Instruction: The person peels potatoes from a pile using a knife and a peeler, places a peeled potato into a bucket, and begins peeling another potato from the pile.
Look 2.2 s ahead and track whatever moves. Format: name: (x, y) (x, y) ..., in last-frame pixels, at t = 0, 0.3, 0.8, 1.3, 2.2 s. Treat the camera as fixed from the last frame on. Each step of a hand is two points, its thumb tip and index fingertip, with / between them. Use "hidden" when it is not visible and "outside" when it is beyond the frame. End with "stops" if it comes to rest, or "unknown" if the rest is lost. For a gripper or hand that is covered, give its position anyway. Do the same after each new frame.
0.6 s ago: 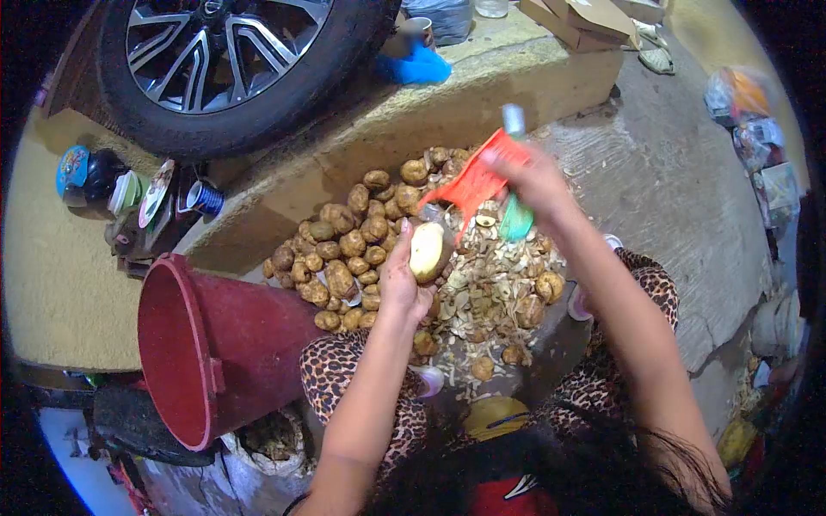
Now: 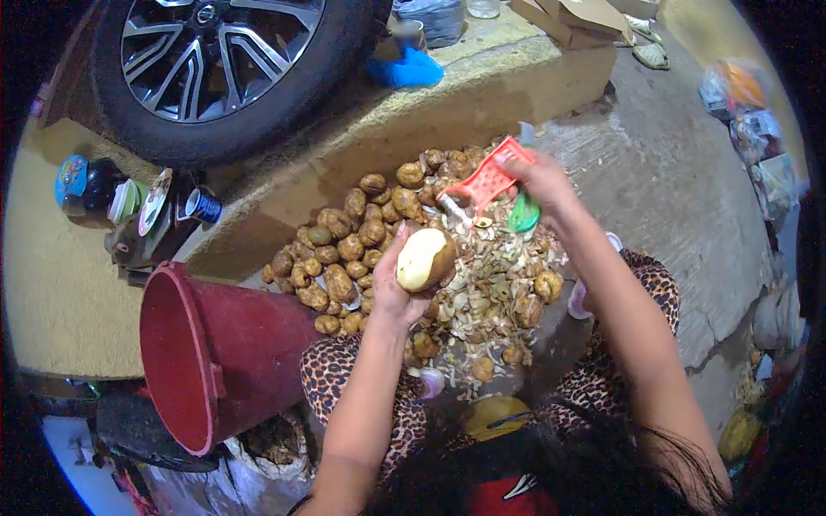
orange plastic peeler: (488, 178) (480, 184) (451, 229) (504, 163) (473, 188)
green-handled knife: (525, 186) (517, 193) (489, 207) (538, 161) (512, 190)
right hand: (494, 158)/(495, 165) (493, 164)/(489, 169) (451, 214)/(462, 208) (497, 152)/(504, 154) (478, 170)/(482, 172)

